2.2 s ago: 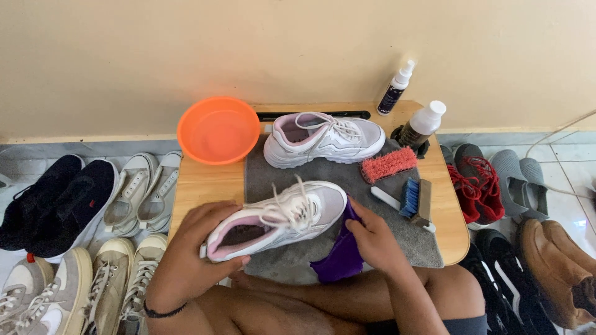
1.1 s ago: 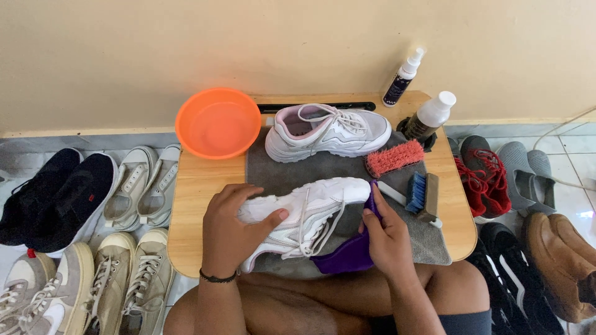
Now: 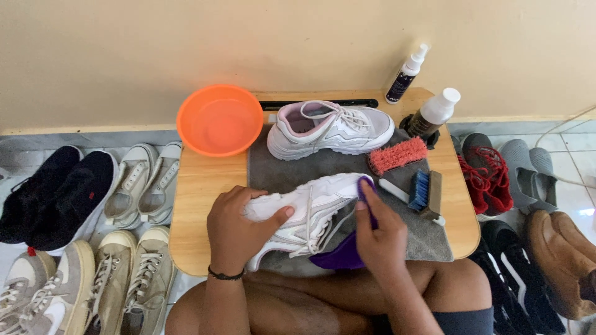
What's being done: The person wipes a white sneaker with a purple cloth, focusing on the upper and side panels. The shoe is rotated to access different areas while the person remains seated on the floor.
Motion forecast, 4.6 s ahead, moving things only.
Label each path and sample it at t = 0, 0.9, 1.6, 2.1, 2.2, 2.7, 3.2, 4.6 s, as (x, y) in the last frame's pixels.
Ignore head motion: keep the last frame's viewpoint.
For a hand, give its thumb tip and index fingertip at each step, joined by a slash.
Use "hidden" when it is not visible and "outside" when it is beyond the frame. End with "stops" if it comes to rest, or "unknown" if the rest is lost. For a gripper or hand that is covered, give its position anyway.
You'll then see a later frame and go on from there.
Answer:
right hand: (361, 204)/(360, 180) (369, 197)/(366, 191) (366, 187)/(364, 181) (351, 195)/(347, 191) (362, 190)/(359, 185) (349, 198)/(345, 194) (361, 192)/(358, 188) (356, 186)/(355, 180)

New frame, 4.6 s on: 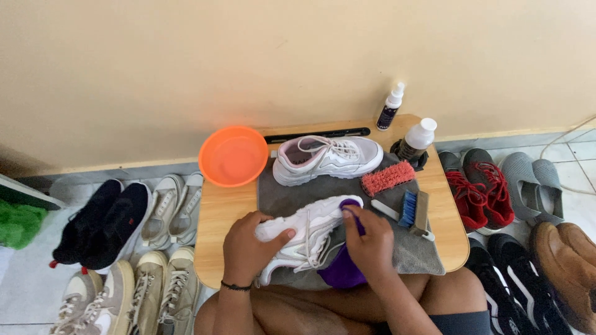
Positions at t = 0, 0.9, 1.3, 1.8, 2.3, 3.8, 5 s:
white sneaker with pink lining: (303, 233) (316, 233) (329, 252) (336, 265) (333, 263) (327, 264) (328, 266)
purple cloth: (342, 268) (353, 265) (363, 250) (352, 212) (375, 286) stops
left hand: (291, 232)/(272, 225) (336, 243)/(321, 201) (344, 233)/(324, 209) (321, 231)/(323, 202) (314, 216)/(305, 187) (311, 216)/(311, 190) (313, 221)/(312, 193)
right hand: (345, 215)/(345, 209) (360, 217)/(361, 202) (361, 220)/(356, 203) (353, 219)/(347, 206) (347, 212)/(343, 201) (320, 199)/(313, 194) (325, 200)/(318, 195)

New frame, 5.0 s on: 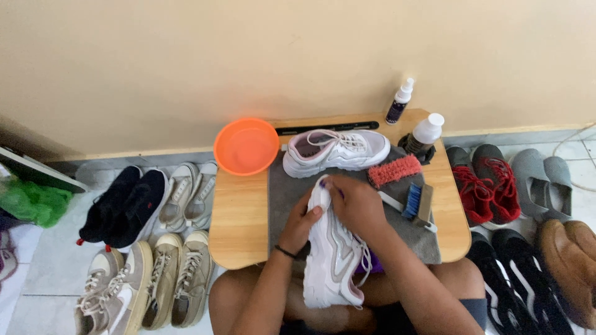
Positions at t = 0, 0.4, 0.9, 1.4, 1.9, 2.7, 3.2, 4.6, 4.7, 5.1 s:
white sneaker with pink lining: (331, 247) (331, 247) (330, 244) (331, 245) (333, 249) (309, 220) (301, 205) (300, 212) stops
left hand: (320, 205)/(320, 181) (320, 205)/(319, 181) (316, 203)/(316, 181) (318, 203)/(319, 180) (319, 206)/(320, 181) (260, 203)/(251, 190) (264, 218)/(238, 220) (295, 227)/(255, 213) stops
right hand: (332, 186)/(326, 182) (335, 182)/(330, 177) (335, 185)/(331, 180) (336, 184)/(331, 179) (330, 186)/(326, 180) (388, 246)/(385, 230) (356, 227)/(357, 208) (357, 207)/(354, 203) (360, 202)/(356, 198) (354, 199)/(352, 196)

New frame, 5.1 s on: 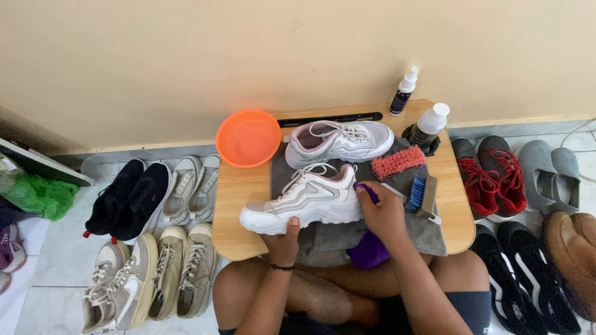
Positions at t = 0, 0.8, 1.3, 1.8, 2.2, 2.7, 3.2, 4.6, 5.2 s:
white sneaker with pink lining: (304, 201) (306, 209) (306, 211) (307, 212) (306, 211) (308, 212) (310, 204) (311, 202) (310, 199)
purple cloth: (369, 248) (365, 251) (360, 253) (358, 254) (354, 252) (349, 250) (354, 247) (358, 250) (359, 255)
left hand: (301, 218)/(264, 202) (305, 222)/(270, 210) (310, 226)/(277, 211) (310, 225)/(285, 212) (312, 222)/(293, 211) (319, 227)/(288, 210) (312, 223)/(277, 203) (312, 219)/(279, 197) (287, 221)/(271, 202)
right hand: (359, 188)/(356, 185) (358, 198)/(355, 192) (336, 195)/(335, 186) (337, 199)/(335, 192) (334, 199)/(331, 191) (335, 201)/(331, 194) (356, 208)/(351, 201) (369, 205)/(365, 198) (296, 223)/(292, 215)

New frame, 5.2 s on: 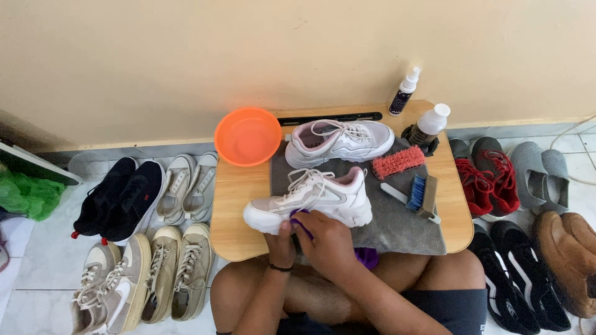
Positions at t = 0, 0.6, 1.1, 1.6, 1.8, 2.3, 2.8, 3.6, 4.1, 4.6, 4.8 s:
purple cloth: (363, 257) (330, 261) (351, 254) (343, 246) (371, 254) (342, 258) (362, 252) (290, 214) (350, 259) (364, 255) (367, 255)
left hand: (287, 223)/(270, 203) (283, 219)/(250, 207) (289, 220)/(253, 205) (299, 218)/(256, 202) (293, 218)/(271, 203) (286, 218)/(264, 201) (294, 219)/(264, 200) (281, 222)/(261, 205) (286, 219)/(258, 205) (295, 219)/(254, 205) (294, 220)/(256, 205)
right hand: (298, 224)/(294, 216) (319, 217)/(314, 209) (366, 211)/(360, 203) (339, 221)/(334, 208) (311, 226)/(303, 210) (336, 219)/(328, 206) (373, 213)/(371, 197) (297, 232)/(285, 214) (353, 223)/(342, 202) (380, 216)/(374, 197) (378, 211)/(373, 196)

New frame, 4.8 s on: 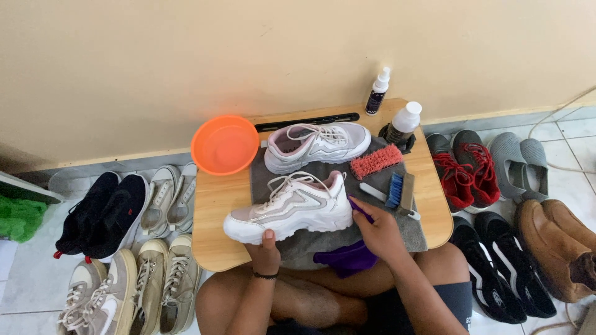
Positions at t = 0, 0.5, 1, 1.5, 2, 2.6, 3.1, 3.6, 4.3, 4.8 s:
purple cloth: (347, 256) (351, 255) (322, 210) (339, 265) (347, 254) (347, 254) (346, 257) (346, 259) (335, 268) (346, 262)
left hand: (276, 226)/(238, 212) (271, 230)/(247, 211) (271, 224)/(243, 212) (273, 225)/(239, 212) (277, 225)/(234, 214) (280, 225)/(237, 215) (278, 225)/(235, 214) (280, 227)/(237, 216) (282, 226)/(241, 212) (275, 228)/(252, 207)
right hand: (356, 211)/(351, 197) (348, 200)/(345, 183) (323, 231)/(316, 207) (331, 224)/(322, 203) (341, 189)/(336, 171) (347, 194)/(341, 176) (338, 197)/(331, 180) (336, 201)/(328, 183) (304, 203)/(296, 186) (346, 213)/(342, 193)

